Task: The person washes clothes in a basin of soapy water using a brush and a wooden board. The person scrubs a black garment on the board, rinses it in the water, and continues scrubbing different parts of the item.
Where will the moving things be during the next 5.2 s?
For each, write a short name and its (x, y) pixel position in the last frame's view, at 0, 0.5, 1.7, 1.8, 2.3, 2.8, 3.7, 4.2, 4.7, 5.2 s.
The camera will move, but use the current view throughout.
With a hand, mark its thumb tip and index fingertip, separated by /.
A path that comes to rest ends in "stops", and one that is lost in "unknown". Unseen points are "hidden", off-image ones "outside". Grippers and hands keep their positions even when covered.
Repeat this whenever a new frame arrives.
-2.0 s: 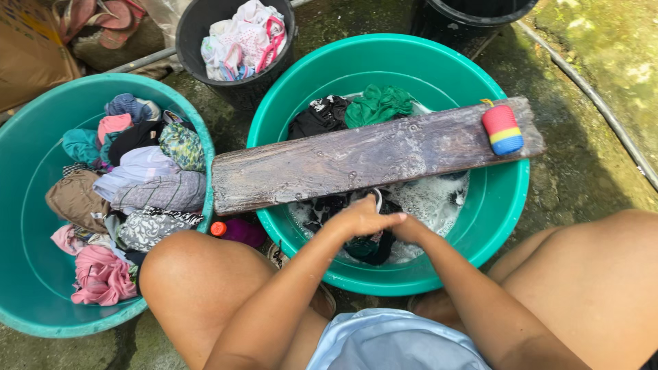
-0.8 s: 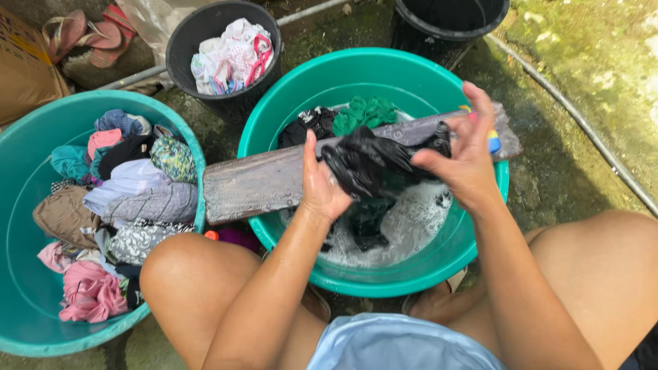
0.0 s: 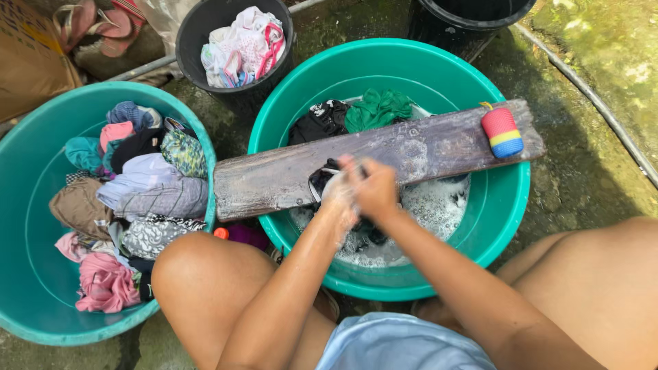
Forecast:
black garment with red print: (355, 211) (365, 220) (408, 193) (405, 184) (398, 173) (416, 171) (395, 187) (403, 184) (417, 187) (412, 201)
pink, yellow and blue scrub brush: (502, 132) (502, 132) (500, 123) (498, 128) (431, 237) (354, 191) (410, 131) (454, 126) (460, 136) (422, 145)
left hand: (342, 159)/(362, 170) (376, 233)/(368, 231) (371, 188)/(363, 180) (357, 189)/(348, 180) (347, 188)/(338, 178) (350, 199)/(343, 165) (348, 198)/(345, 190) (350, 197)/(354, 176) (381, 216)/(380, 210) (364, 217)/(362, 211)
right hand: (363, 151)/(371, 170) (389, 222)/(389, 215) (477, 124)/(498, 99) (475, 138)/(507, 103) (433, 254)/(436, 247) (345, 208)/(347, 166) (402, 132)/(399, 126) (439, 135)/(451, 106) (447, 141)/(473, 113) (413, 153)/(405, 140)

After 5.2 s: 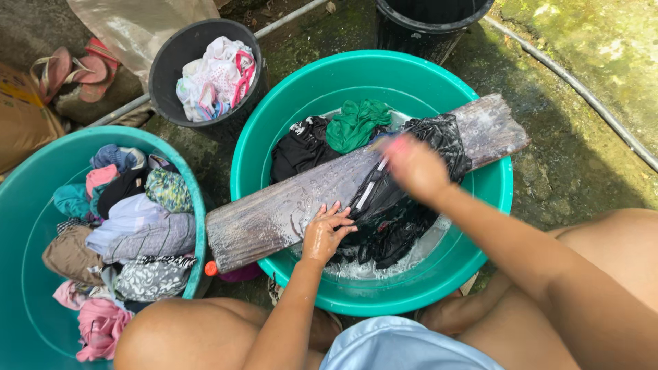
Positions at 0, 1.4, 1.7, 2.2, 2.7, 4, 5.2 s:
black garment with red print: (399, 208) (405, 193) (407, 208) (409, 212) (426, 189) (371, 193) (380, 184)
pink, yellow and blue scrub brush: (399, 152) (446, 123) (404, 134) (412, 156) (492, 124) (481, 124) (349, 202)
left hand: (352, 230)/(350, 223) (359, 236)/(354, 233) (370, 206)/(373, 194) (419, 190)/(413, 168) (362, 160)/(406, 156) (326, 192)/(317, 183) (304, 199)/(304, 210)
right hand: (392, 160)/(382, 148) (420, 144)/(431, 136) (394, 142)/(395, 141) (399, 165)/(402, 157) (457, 123)/(480, 95) (462, 121)/(488, 99) (355, 194)/(349, 178)

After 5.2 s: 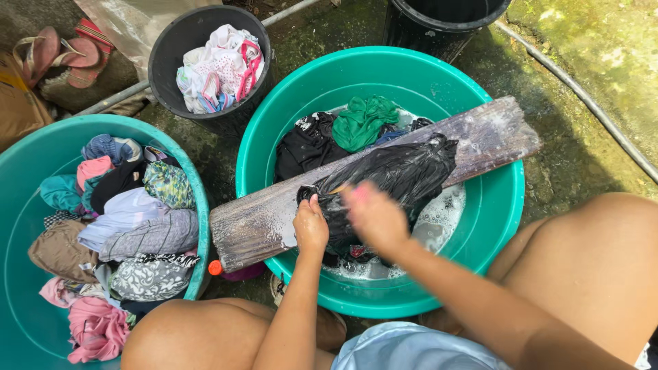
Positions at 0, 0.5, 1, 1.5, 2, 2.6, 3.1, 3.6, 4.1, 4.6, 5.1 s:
black garment with red print: (391, 180) (382, 191) (340, 202) (347, 201) (340, 207) (372, 173) (382, 176) (371, 177) (371, 215) (390, 176) (394, 180)
pink, yellow and blue scrub brush: (361, 197) (461, 131) (378, 158) (396, 137) (424, 237) (291, 207) (317, 218) (420, 198) (557, 161) (305, 219) (318, 226)
left hand: (313, 193)/(312, 205) (325, 191)/(336, 183) (282, 201)/(284, 204) (288, 201)/(294, 200) (304, 188)/(323, 185) (266, 197)/(275, 212) (270, 197)/(278, 214) (245, 200)/(333, 175) (164, 269)/(265, 208) (270, 199)/(274, 219) (273, 202)/(279, 225)
right hand: (367, 189)/(362, 173) (442, 131)/(440, 122) (361, 170)/(353, 152) (393, 145)/(384, 123) (406, 240)/(402, 228) (291, 215)/(285, 186) (323, 222)/(308, 203) (405, 206)/(447, 177) (536, 160)/(579, 135) (319, 234)/(295, 218) (326, 222)/(318, 214)

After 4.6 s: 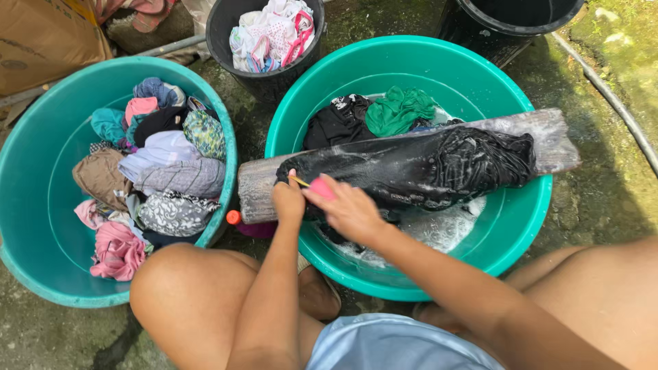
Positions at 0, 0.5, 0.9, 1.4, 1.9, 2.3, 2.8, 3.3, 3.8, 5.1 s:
black garment with red print: (411, 170) (414, 173) (409, 165) (400, 170) (412, 174) (412, 169) (418, 167) (396, 166) (412, 159) (381, 169)
pink, yellow and blue scrub brush: (324, 190) (334, 199) (489, 162) (477, 208) (385, 263) (342, 187) (350, 166) (503, 158) (357, 149) (458, 166)
left hand: (292, 169)/(292, 189) (295, 171)/(295, 195) (293, 136)/(340, 147) (306, 169)/(307, 170) (298, 167)/(308, 181) (298, 164)/(310, 178) (298, 163)/(305, 177) (317, 147)/(323, 148) (297, 158)/(307, 166) (335, 151)/(344, 158)
right hand: (334, 208)/(314, 188) (343, 196)/(337, 187) (480, 163)/(495, 169) (472, 205)/(456, 204) (376, 260)/(368, 263) (348, 202)/(328, 182) (353, 184)/(335, 169) (495, 157)/(501, 158) (345, 158)/(362, 135) (452, 181)/(441, 146)

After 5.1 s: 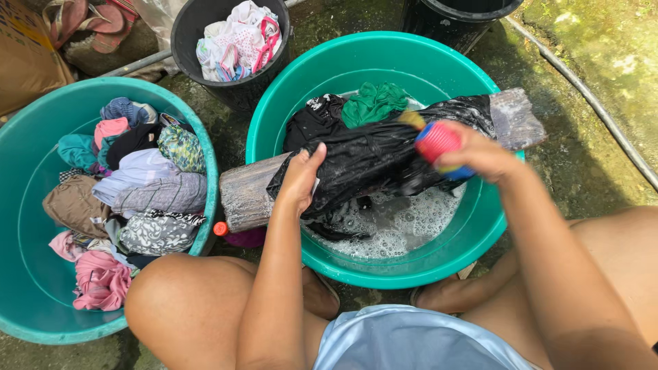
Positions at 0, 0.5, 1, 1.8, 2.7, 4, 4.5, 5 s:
black garment with red print: (370, 159) (379, 160) (378, 158) (385, 162) (397, 148) (389, 151) (397, 164) (388, 155)
pink, yellow and blue scrub brush: (444, 149) (417, 134) (414, 109) (436, 144) (280, 177) (559, 91) (463, 199) (446, 218)
left hand: (324, 146)/(333, 152) (314, 165)/(309, 184) (317, 169)/(316, 180) (342, 160)/(344, 171) (278, 176)/(287, 175) (266, 147)/(278, 147) (284, 181)/(287, 181) (282, 160)/(290, 160)
right hand: (440, 164)/(426, 132) (412, 142)/(397, 123) (409, 124)/(398, 94) (426, 146)/(432, 139) (277, 188)/(271, 158) (526, 92)/(550, 86) (455, 205)/(444, 210) (443, 223)/(451, 208)

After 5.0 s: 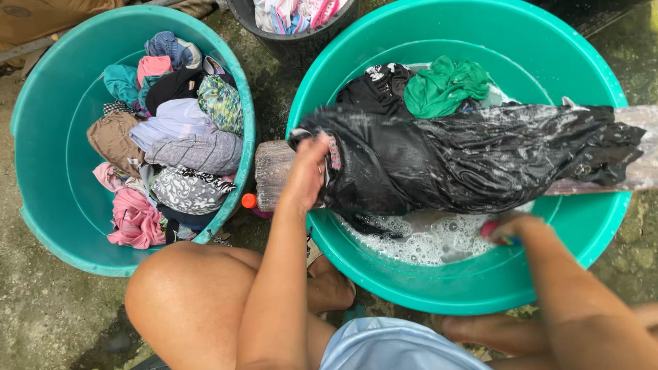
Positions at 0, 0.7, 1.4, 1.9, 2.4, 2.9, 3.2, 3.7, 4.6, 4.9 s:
black garment with red print: (452, 159) (461, 156) (436, 155) (452, 139) (443, 155) (465, 152) (433, 151) (446, 149) (437, 232) (434, 228)
pink, yellow and blue scrub brush: (496, 231) (398, 167) (564, 139) outside (459, 240) (340, 186) (538, 124) (552, 74) (459, 64) (459, 64)
left hand: (325, 138)/(335, 137) (306, 157)/(316, 165) (344, 141)/(354, 146) (303, 122)/(314, 128) (300, 147)/(310, 165) (306, 143)/(314, 164) (311, 137)/(314, 153) (358, 152)/(322, 144) (435, 205)/(421, 195) (412, 193)/(406, 185)
right hand: (490, 237)/(504, 221) (399, 187)/(374, 178) (540, 145)/(627, 115) outside (460, 257)/(457, 242) (350, 195)/(337, 177) (526, 134)/(549, 128) (548, 82)/(616, 52) (471, 205)/(470, 197) (468, 189)/(475, 170)

